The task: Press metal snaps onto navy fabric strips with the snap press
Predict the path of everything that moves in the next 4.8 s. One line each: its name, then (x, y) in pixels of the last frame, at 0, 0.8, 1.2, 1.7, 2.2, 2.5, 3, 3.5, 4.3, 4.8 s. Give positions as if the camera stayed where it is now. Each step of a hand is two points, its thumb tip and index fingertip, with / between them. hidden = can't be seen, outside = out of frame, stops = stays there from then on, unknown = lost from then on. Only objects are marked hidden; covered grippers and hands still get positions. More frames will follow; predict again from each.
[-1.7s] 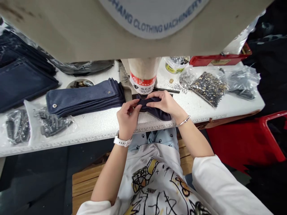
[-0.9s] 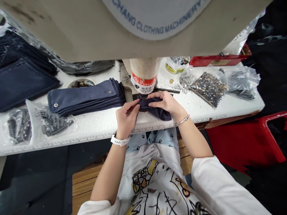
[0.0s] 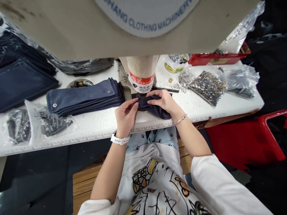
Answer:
dark navy fabric strip: (152, 107) (152, 107) (147, 114) (145, 130) (142, 129) (153, 142) (147, 132) stops
small silver snap part: hidden hidden hidden hidden hidden hidden hidden hidden (174, 100) (143, 100)
left hand: (139, 104)/(138, 99) (139, 104)/(137, 99) (133, 118)/(130, 109) (136, 131)/(137, 123) (112, 130)/(113, 128) (141, 135)/(142, 127) (141, 126)/(139, 131) stops
right hand: (146, 103)/(144, 98) (147, 103)/(144, 97) (146, 120)/(140, 107) (148, 135)/(131, 122) (160, 134)/(167, 130) (151, 143)/(157, 141) (171, 100)/(171, 98) (173, 98)/(171, 98) (176, 101)/(173, 102) (144, 100)/(145, 97)

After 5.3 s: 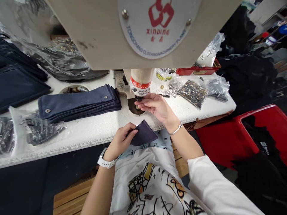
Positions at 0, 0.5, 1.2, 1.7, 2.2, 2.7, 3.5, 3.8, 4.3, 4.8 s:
dark navy fabric strip: (143, 134) (143, 134) (142, 135) (144, 134) (143, 135) (139, 144) (139, 139) (137, 133) (134, 114) (132, 111)
brass snap cap: hidden hidden hidden (185, 92) (138, 105) (139, 106) (139, 106) (139, 106) hidden hidden
left hand: (136, 129)/(135, 134) (136, 130)/(134, 134) (136, 129)/(134, 132) (136, 129)/(135, 134) (137, 130)/(135, 134) (142, 132)/(143, 134) (137, 136)/(135, 143) (137, 129)/(132, 136) (137, 106)/(131, 115) (137, 102)/(133, 106)
right hand: (142, 103)/(139, 98) (185, 96)/(181, 93) (196, 89)/(193, 90) (186, 93)/(185, 90) (139, 105)/(138, 107) (145, 139)/(142, 131) (143, 141)/(150, 137) (142, 129)/(146, 131) (140, 112)/(146, 112) (140, 104)/(143, 106)

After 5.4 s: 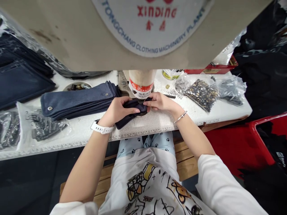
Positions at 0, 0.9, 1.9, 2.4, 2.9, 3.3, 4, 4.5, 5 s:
left hand: (140, 109)/(136, 105) (138, 101)/(136, 102) (138, 96)/(137, 100) (136, 96)/(135, 99) (136, 101)/(136, 99) (141, 102)/(138, 95) (137, 100)/(138, 95) (135, 97)/(134, 95) (137, 100)/(134, 95)
right hand: (142, 104)/(143, 105) (144, 109)/(143, 106) (142, 111)/(140, 105) (143, 110)/(143, 100) stops

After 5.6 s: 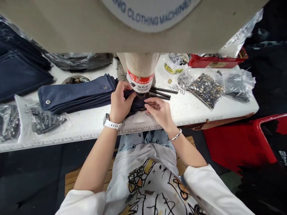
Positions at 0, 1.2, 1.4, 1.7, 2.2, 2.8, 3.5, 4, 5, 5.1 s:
dark navy fabric strip: (136, 105) (135, 106) (134, 107) (134, 106) (135, 106) (135, 106) (135, 106) (135, 106) (140, 121) (141, 124)
left hand: (135, 93)/(133, 89) (140, 104)/(138, 100) (139, 103)/(138, 100) (138, 98)/(138, 99) (137, 97)/(138, 97) (137, 97)/(138, 97) (137, 96)/(138, 97) (137, 97)/(138, 97) (142, 118)/(150, 117) (141, 122)/(149, 113)
right hand: (145, 106)/(144, 103) (143, 106)/(143, 103) (143, 106)/(143, 102) (143, 106)/(142, 102) (143, 106)/(141, 100) (143, 106)/(142, 100) (143, 105)/(149, 101) (143, 106)/(150, 104) (152, 120)/(151, 117) (154, 123)/(153, 121)

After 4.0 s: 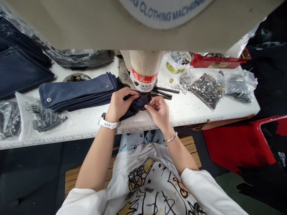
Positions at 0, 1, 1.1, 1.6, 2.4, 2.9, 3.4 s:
dark navy fabric strip: (136, 105) (142, 121) (143, 124) (142, 119) stops
left hand: (138, 95)/(140, 96) (144, 118)/(152, 117) (143, 121)/(151, 112) (129, 121)/(126, 114) (120, 124)/(120, 122) (121, 132)/(121, 119) (123, 131)/(121, 121)
right hand: (145, 105)/(152, 104) (154, 120)/(153, 117) (155, 122)/(155, 121) (165, 119)/(164, 117) (165, 119)/(161, 115) stops

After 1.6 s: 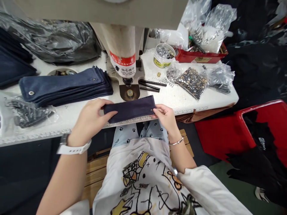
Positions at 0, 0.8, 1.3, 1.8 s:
left hand: (118, 112)/(114, 105) (108, 115)/(108, 113) (110, 123)/(110, 110) (112, 122)/(110, 113)

